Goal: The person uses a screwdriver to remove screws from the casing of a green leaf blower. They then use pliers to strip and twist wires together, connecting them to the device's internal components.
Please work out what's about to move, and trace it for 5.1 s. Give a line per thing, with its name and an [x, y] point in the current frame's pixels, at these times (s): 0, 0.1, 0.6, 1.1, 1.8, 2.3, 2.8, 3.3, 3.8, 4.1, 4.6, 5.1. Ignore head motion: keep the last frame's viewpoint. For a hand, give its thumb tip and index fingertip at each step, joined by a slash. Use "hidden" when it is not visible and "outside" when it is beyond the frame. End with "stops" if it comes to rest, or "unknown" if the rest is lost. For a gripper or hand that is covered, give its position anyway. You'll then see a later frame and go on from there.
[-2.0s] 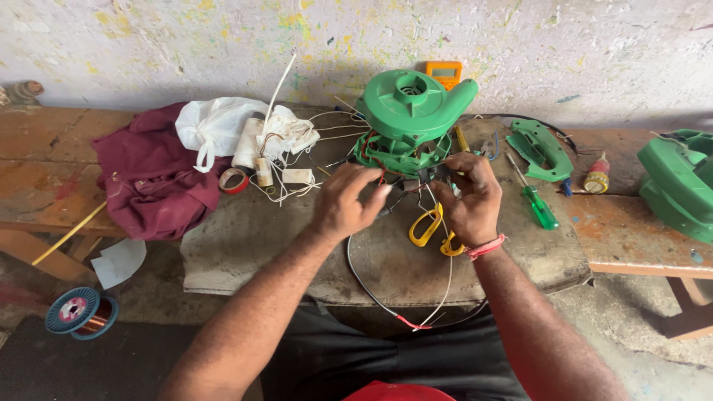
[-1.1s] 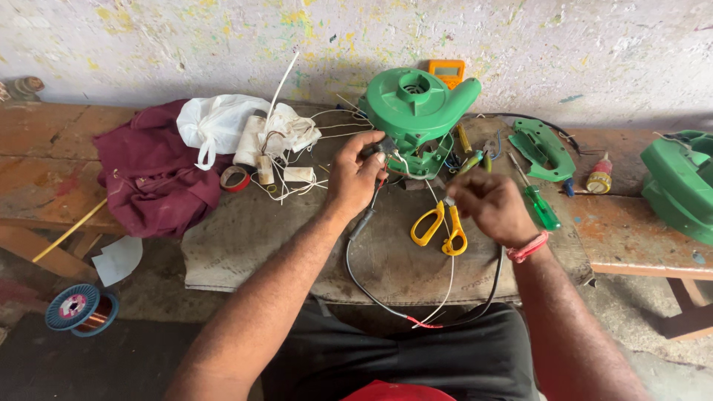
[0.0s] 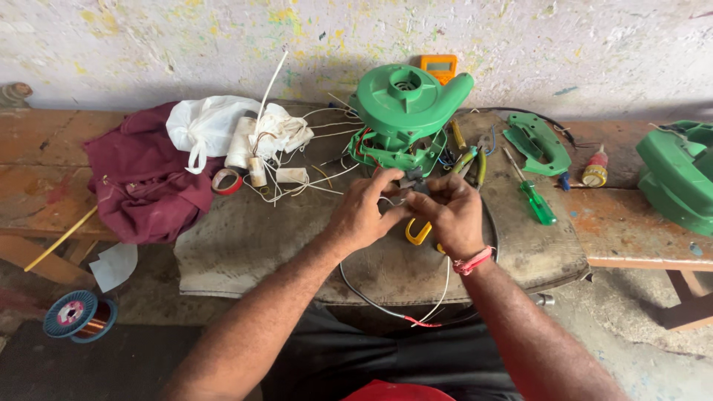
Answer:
small black switch with wires: [410, 179] [408, 178] [390, 150] [408, 155] stops
left hand: [409, 212]/[400, 172] [401, 203]/[400, 186] [372, 152]/[379, 146] [393, 156]/[396, 153] [405, 172]/[399, 156] [405, 170]/[402, 153] [407, 169]/[402, 157] [408, 168]/[403, 151] [414, 172]/[401, 158] [412, 167]/[402, 155] [410, 168]/[401, 154] [406, 167]/[401, 152]
right hand: [415, 196]/[426, 190] [412, 194]/[422, 189] [442, 185]/[447, 180] [435, 190]/[438, 185] [428, 194]/[437, 181] [420, 184]/[431, 149] [421, 181]/[430, 165] [421, 180]/[430, 165] [422, 181]/[430, 166] [421, 181]/[430, 165] [420, 181]/[430, 165] [423, 182]/[420, 159]

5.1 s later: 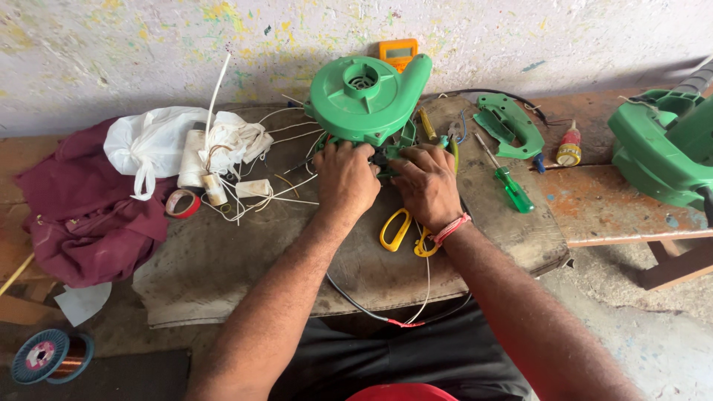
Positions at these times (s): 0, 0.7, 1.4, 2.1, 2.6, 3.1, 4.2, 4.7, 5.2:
left hand: [377, 169]/[370, 152] [374, 191]/[357, 149] [368, 185]/[358, 157] stops
right hand: [396, 183]/[390, 160] [392, 185]/[388, 160] [392, 171]/[395, 158] [390, 173]/[382, 147] [389, 178]/[384, 153] [388, 183]/[382, 152] [376, 186]/[372, 137] [378, 189]/[371, 139] [387, 175]/[386, 147]

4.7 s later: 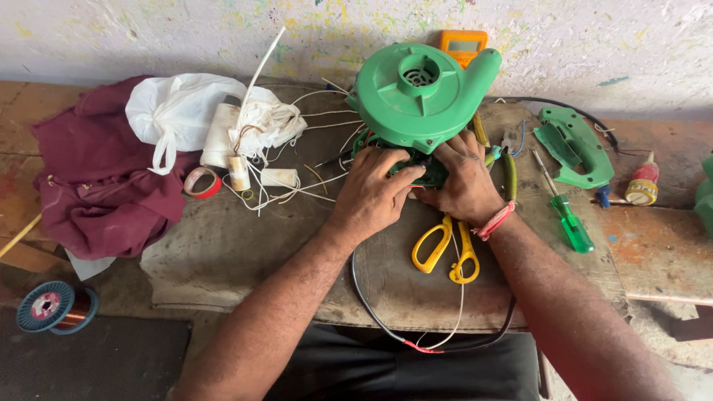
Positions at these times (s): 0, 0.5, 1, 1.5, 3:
right hand: [417, 198]/[419, 140] [430, 185]/[434, 152] [432, 181]/[435, 159] [422, 181]/[428, 155] [424, 211]/[427, 146]

